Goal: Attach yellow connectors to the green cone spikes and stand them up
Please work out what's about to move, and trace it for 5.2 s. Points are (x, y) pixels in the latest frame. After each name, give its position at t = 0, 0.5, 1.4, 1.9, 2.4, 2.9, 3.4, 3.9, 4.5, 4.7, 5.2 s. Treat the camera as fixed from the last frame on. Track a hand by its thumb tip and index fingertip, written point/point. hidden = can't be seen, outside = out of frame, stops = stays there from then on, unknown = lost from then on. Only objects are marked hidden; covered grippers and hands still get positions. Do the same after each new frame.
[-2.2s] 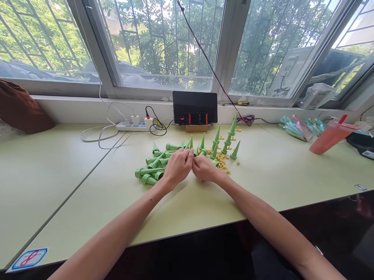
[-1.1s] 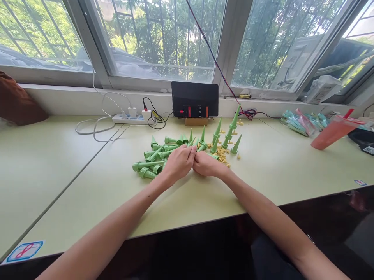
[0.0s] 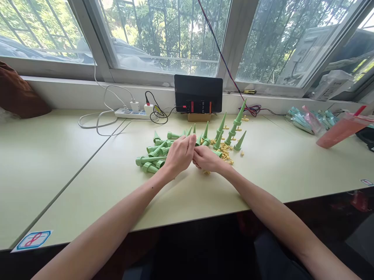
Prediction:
green cone spike: hidden hidden (184, 142) (185, 139) (183, 139) (184, 139) (183, 141) (184, 140) (193, 138) (196, 138) (203, 137)
left hand: (195, 136)/(196, 146) (194, 136)/(196, 146) (177, 126)/(196, 136) (178, 127)/(192, 141) (176, 128)/(189, 144) (181, 132)/(195, 140) (181, 135)/(195, 143) (181, 133)/(195, 142) (198, 142)/(198, 159) (198, 141)/(204, 153) (198, 143)/(205, 148)
right hand: (191, 152)/(197, 162) (188, 151)/(199, 163) (195, 135)/(196, 152) (199, 134)/(199, 149) (183, 154)/(192, 155) (186, 150)/(191, 155) (187, 152)/(191, 158) (184, 150)/(191, 157) (195, 137)/(193, 144) (200, 133)/(199, 141) (204, 130)/(203, 134)

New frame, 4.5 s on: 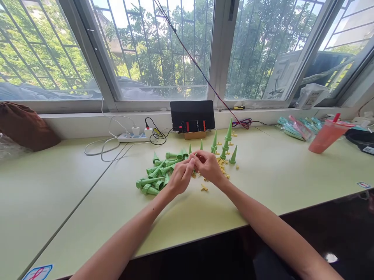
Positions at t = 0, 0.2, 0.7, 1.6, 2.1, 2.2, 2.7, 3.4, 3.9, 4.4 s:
green cone spike: (189, 158) (192, 157) (198, 155) (206, 156) (205, 158) (205, 159) (206, 157) (208, 154) stops
green cone spike: hidden hidden hidden (194, 170) (193, 167) (191, 164) (187, 164) (186, 158) (183, 157) (178, 154)
left hand: (194, 160)/(196, 177) (194, 160)/(201, 169) (195, 161)/(203, 164) (191, 174)/(195, 170) (190, 171)/(195, 167) (191, 168)/(195, 162) (192, 159)/(190, 149) (186, 158)/(191, 152) (189, 153)/(190, 156) (184, 150)/(182, 158)
right hand: (191, 156)/(191, 162) (196, 151)/(195, 159) (199, 148)/(199, 152) (208, 145)/(207, 150) (206, 147)/(206, 153) (206, 147)/(206, 153) (205, 147)/(205, 146) (198, 170)/(196, 169) (198, 170)/(194, 169) (192, 161)/(188, 160)

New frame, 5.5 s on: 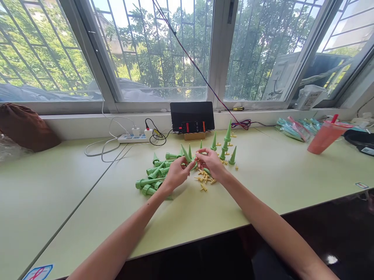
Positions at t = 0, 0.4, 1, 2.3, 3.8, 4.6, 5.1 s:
left hand: (198, 162)/(191, 167) (198, 163)/(191, 165) (201, 167)/(194, 166) (202, 169)/(193, 173) (200, 166)/(193, 170) (200, 167)/(192, 171) (198, 162)/(193, 169)
right hand: (195, 154)/(198, 153) (195, 153)/(200, 154) (194, 156)/(198, 159) (192, 158)/(197, 160) (194, 155)/(194, 161) (194, 157)/(194, 162) (193, 154)/(193, 156)

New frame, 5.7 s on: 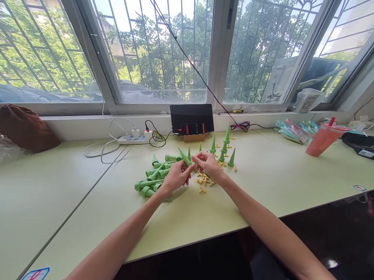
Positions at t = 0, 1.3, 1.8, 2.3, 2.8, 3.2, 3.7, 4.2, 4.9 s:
left hand: (197, 166)/(191, 172) (199, 168)/(193, 171) (199, 168)/(192, 172) (193, 160)/(189, 171) (193, 163)/(189, 170) (186, 159)/(186, 167) stops
right hand: (192, 157)/(197, 162) (192, 158)/(192, 164) (193, 158)/(193, 165) (193, 158)/(193, 161) (193, 157)/(198, 167) (188, 162)/(190, 162) (189, 161)/(195, 170) (187, 163)/(187, 161) (188, 163)/(192, 171)

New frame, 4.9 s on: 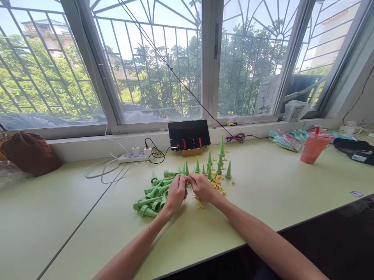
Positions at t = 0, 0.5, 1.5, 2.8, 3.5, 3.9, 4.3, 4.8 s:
green cone spike: (186, 170) (181, 173) (186, 171) (183, 175) (185, 170) (187, 168) (188, 169) (179, 177)
left hand: (186, 175)/(184, 185) (182, 174)/(182, 183) (187, 176)/(187, 185) (185, 175)/(185, 180) (183, 173)/(186, 177) (186, 173)/(187, 174) (184, 173)/(186, 170) (180, 170)/(178, 176)
right hand: (188, 178)/(191, 186) (185, 181)/(184, 179) (189, 176)/(194, 185) (187, 182)/(189, 186) (187, 177)/(190, 185) (188, 175)/(192, 182) (188, 172)/(193, 182) (183, 183)/(186, 189)

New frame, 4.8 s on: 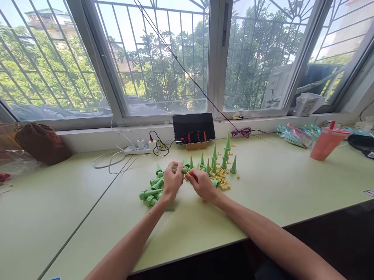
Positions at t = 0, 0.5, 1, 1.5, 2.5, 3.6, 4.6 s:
green cone spike: (183, 170) (185, 173) (189, 172) (189, 175) (187, 174) (188, 174) (189, 177)
yellow connector: (187, 176) (189, 174) (192, 169) stops
left hand: (184, 162)/(182, 169) (188, 165)/(186, 167) (189, 164)/(188, 168) (191, 166)/(189, 165) stops
right hand: (187, 175)/(190, 182) (186, 176)/(189, 183) (192, 169)/(191, 173) (195, 167)/(193, 170) (192, 171)/(193, 172) (192, 170)/(192, 171) (192, 167)/(196, 175)

